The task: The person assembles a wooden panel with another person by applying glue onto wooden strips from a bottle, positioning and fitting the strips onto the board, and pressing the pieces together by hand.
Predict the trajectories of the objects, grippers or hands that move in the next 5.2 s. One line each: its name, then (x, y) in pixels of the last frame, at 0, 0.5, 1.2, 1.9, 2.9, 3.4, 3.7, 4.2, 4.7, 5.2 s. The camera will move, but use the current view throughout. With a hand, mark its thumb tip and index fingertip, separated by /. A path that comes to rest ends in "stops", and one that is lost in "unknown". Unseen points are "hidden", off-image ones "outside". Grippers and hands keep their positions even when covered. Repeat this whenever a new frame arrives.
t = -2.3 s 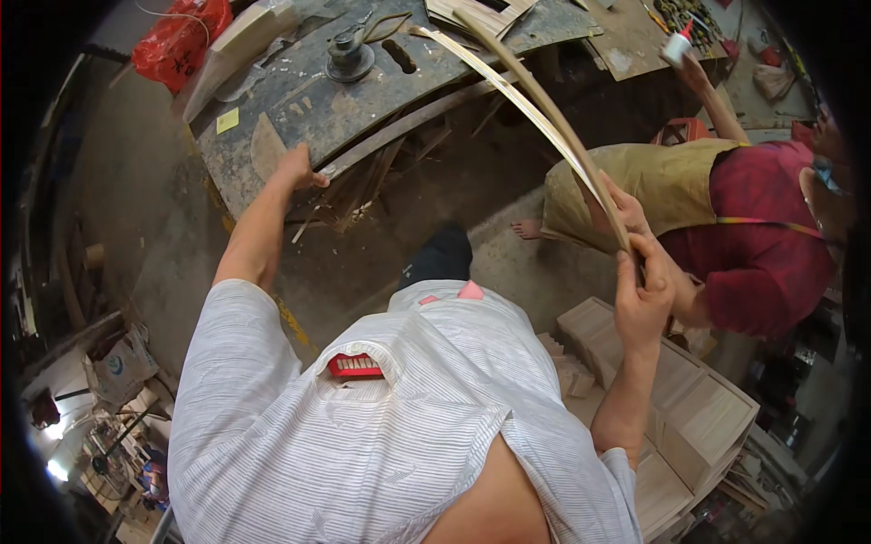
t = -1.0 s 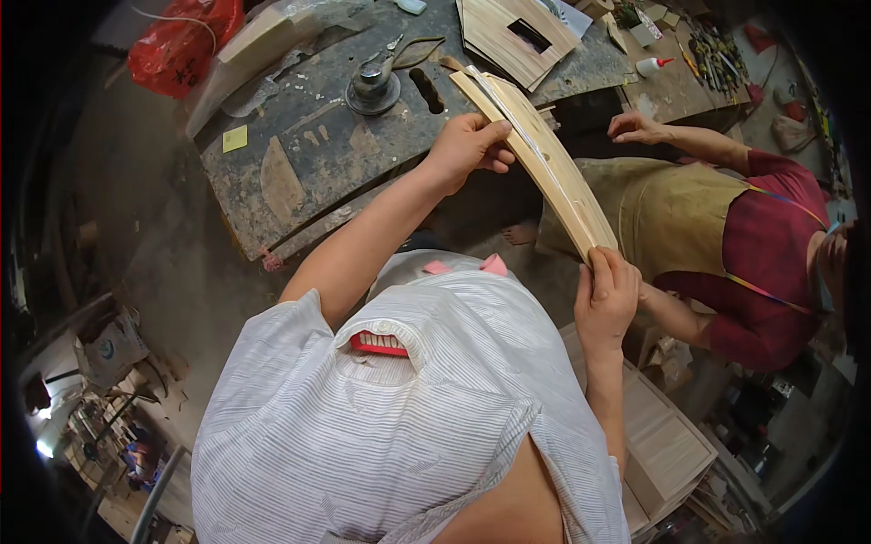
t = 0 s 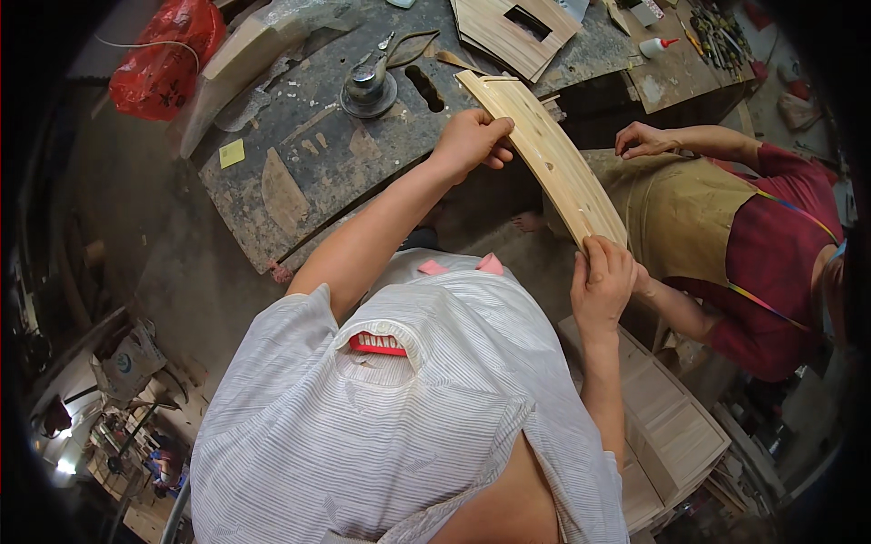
wooden panel with X brace: (561, 158) (562, 159) (561, 156) (567, 161) (564, 156) (561, 164) (574, 175) (578, 181) (570, 170) (566, 166)
long wooden strip: (533, 155) (534, 154) (534, 153) (540, 158) (542, 156) (545, 173) (556, 189) (558, 190) (554, 182) (553, 177)
left hand: (510, 123)/(508, 134) (511, 123)/(507, 133) (511, 124)/(506, 131) (511, 125)/(507, 128) (463, 85)/(458, 68) (460, 95)/(463, 81) (462, 82)/(461, 66) (458, 73)/(463, 61) (466, 81)/(471, 70) (471, 84)/(473, 69)
right hand: (583, 254)/(590, 239) (581, 251)/(588, 236) (582, 247)/(588, 233) (584, 249)/(590, 234) (591, 258)/(600, 238) (601, 284)/(613, 266) (607, 306)/(626, 296) (608, 296)/(626, 287) (607, 299)/(617, 295) (603, 301)/(616, 296)

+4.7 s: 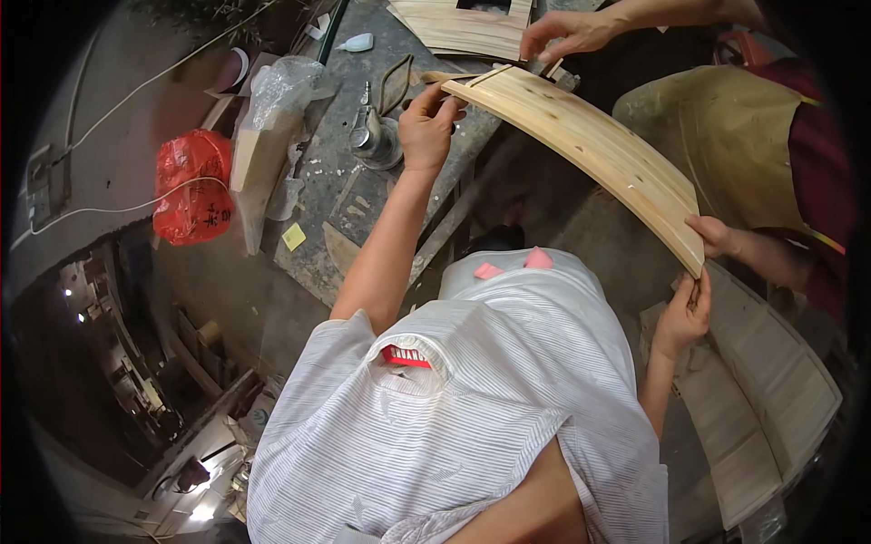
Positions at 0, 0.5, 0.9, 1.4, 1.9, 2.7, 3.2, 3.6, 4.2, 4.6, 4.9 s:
wooden panel with X brace: (599, 143) (593, 140) (593, 137) (597, 130) (602, 122) (587, 155) (585, 160) (586, 166) (585, 174) stops
long wooden strip: (588, 163) (584, 158) (587, 154) (599, 126) (624, 86) (618, 87) (621, 96) (622, 101) (616, 113) stops
left hand: (453, 97)/(452, 83) (458, 97)/(454, 81) (455, 95)/(444, 74) (456, 68)/(457, 54) (475, 34)/(475, 22) (479, 37)/(478, 30) (484, 40)/(483, 33) (485, 47)/(481, 40) (476, 52)/(472, 43) (473, 55)/(468, 46) (463, 48)/(464, 45)
right hand: (689, 273)/(700, 265) (686, 277)/(699, 267) (690, 277)/(703, 264) (714, 264)/(719, 251) (758, 242)/(760, 231) (737, 224)/(735, 224) (729, 226)/(727, 224) (734, 230)/(732, 226) (729, 230)/(732, 227) (728, 227)/(731, 224) (731, 227)/(726, 221)

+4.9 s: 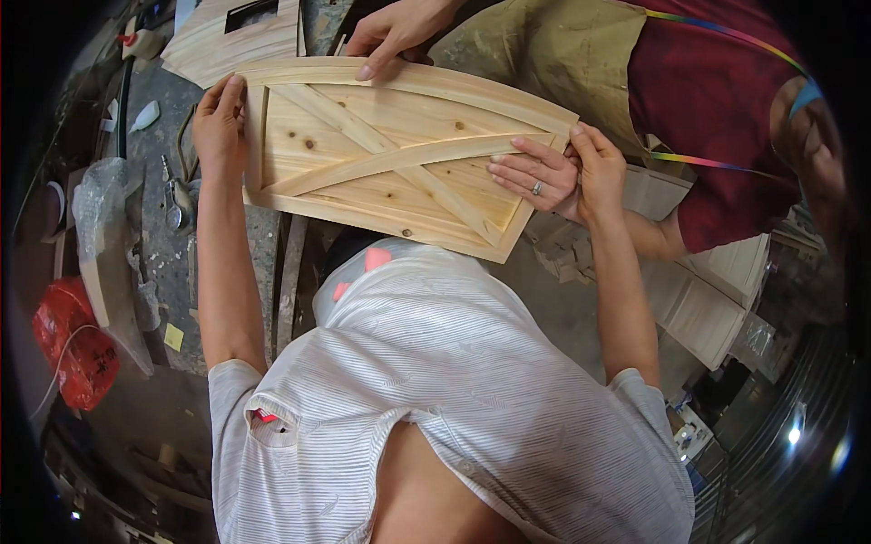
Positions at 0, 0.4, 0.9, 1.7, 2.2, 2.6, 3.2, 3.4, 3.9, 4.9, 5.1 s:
left hand: (234, 80)/(236, 75) (240, 81)/(237, 74) (250, 81)/(249, 77) (255, 81)/(250, 75) (242, 82)/(241, 76) (236, 81)/(239, 81) (235, 83)/(238, 83) (231, 89)/(232, 89) (245, 80)/(243, 79) (252, 78)/(253, 69) (252, 80)/(251, 70)
right hand: (574, 129)/(566, 125) (570, 137)/(569, 126) (576, 143)/(576, 135) (569, 144)/(565, 136) (574, 141)/(563, 138) (574, 140)/(565, 138) (574, 139)/(567, 135) (570, 138)/(564, 134) (579, 141)/(571, 139) stops

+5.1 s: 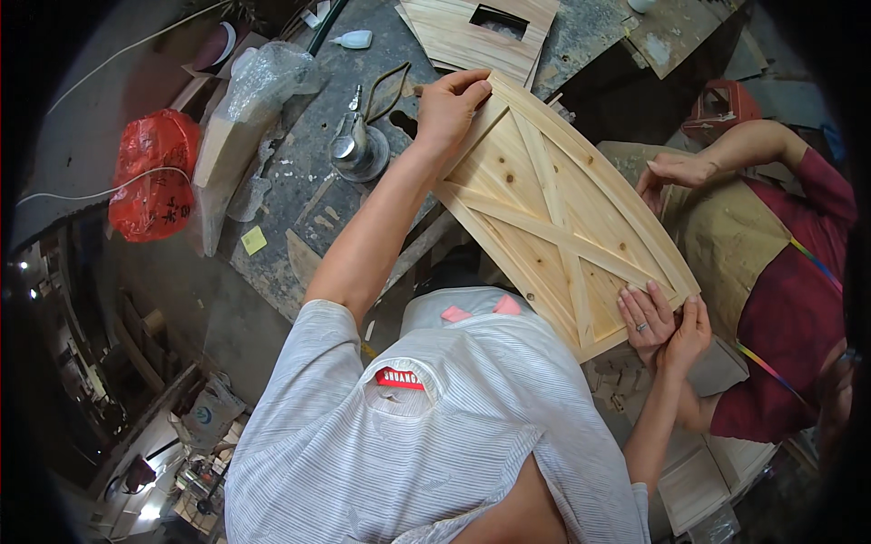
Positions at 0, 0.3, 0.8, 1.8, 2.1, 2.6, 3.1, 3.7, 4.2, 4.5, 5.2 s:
wooden panel with X brace: (561, 218) (562, 217) (562, 218) (572, 227) (585, 237) (595, 247) (584, 238) (572, 228) (568, 231) stops
long wooden strip: (610, 169) (609, 169) (605, 168) (619, 178) (635, 195) (637, 203) (634, 196) (633, 190) (611, 171) (609, 174) (605, 166)
right hand: (691, 297)/(687, 288) (693, 298)/(688, 290) (693, 300)/(686, 298) (692, 303)/(686, 295) (687, 306)/(686, 296) (681, 309)/(684, 298) (680, 308)/(682, 299) (691, 307)/(685, 290) (666, 228)/(675, 200) (615, 177)/(616, 161) (609, 177)/(608, 161)

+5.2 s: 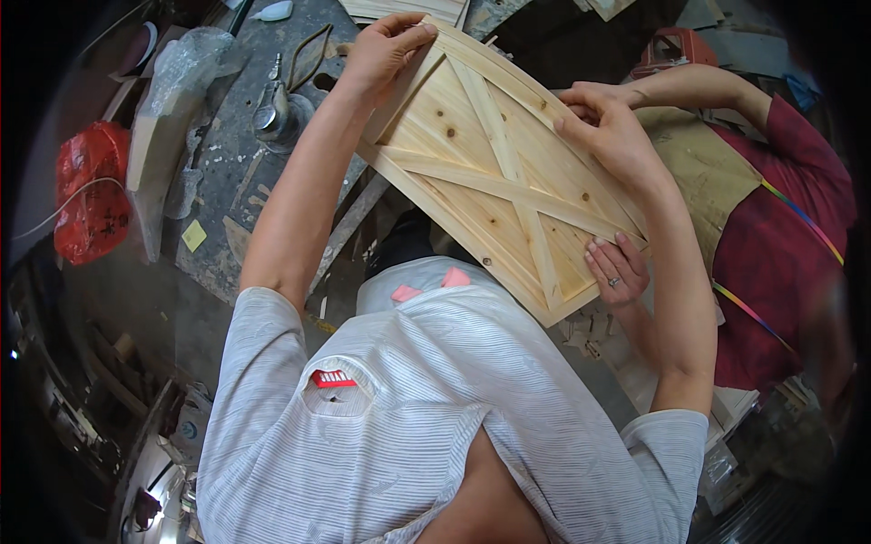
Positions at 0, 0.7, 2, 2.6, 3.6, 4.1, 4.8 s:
wooden panel with X brace: (512, 177) (517, 188) (663, 331) stops
long wooden strip: (555, 106) (563, 108) (671, 285) stops
left hand: (433, 30)/(431, 22) (390, 76)/(380, 67) (301, 309)/(274, 302) (296, 297)/(274, 286) (264, 273)/(276, 276) (279, 276)/(274, 274) (281, 289)/(268, 282)
right hand: (561, 120)/(559, 105) (614, 154)/(617, 135) (396, 371)/(403, 375) (464, 337)/(453, 329) (478, 323)/(470, 322) (478, 326)/(477, 331) (471, 323)/(472, 329)

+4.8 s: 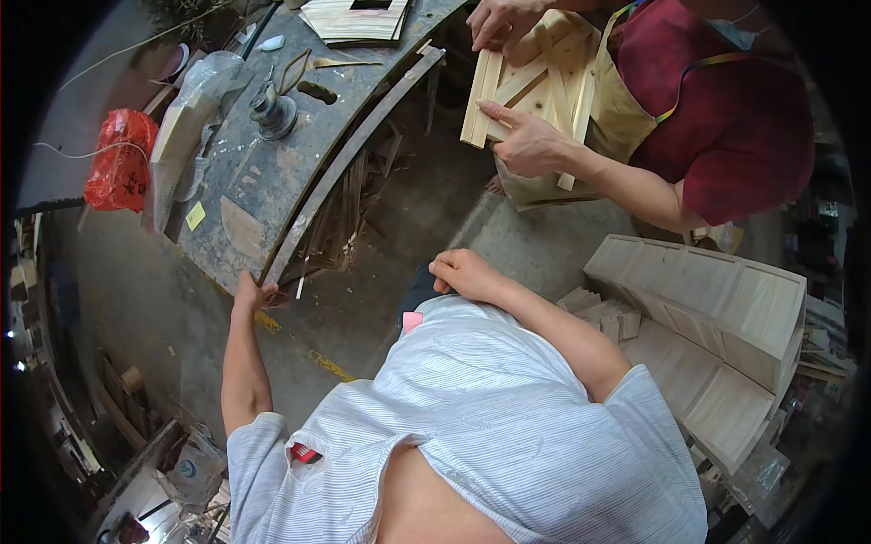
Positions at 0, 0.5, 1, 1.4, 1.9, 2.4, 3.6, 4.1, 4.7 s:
wooden panel with X brace: (539, 79) (539, 79) (539, 79) (539, 79) (539, 79) (539, 79) (556, 64) (556, 59) (558, 58)
left hand: (267, 284)/(256, 277) (260, 288)/(250, 282) (261, 281)/(254, 277) (269, 285)/(254, 279) (273, 283)/(255, 281) (269, 287)/(252, 282) (470, 79)/(460, 100) (474, 85)/(467, 106) (473, 89)/(469, 110)
right hand: (433, 267)/(439, 281) (429, 267)/(433, 280) (430, 266)/(434, 278) (432, 265)/(436, 278) (447, 253)/(449, 266) (469, 250)/(467, 261) (576, 172)/(560, 161) (555, 153)/(541, 150) (555, 155)/(542, 152)

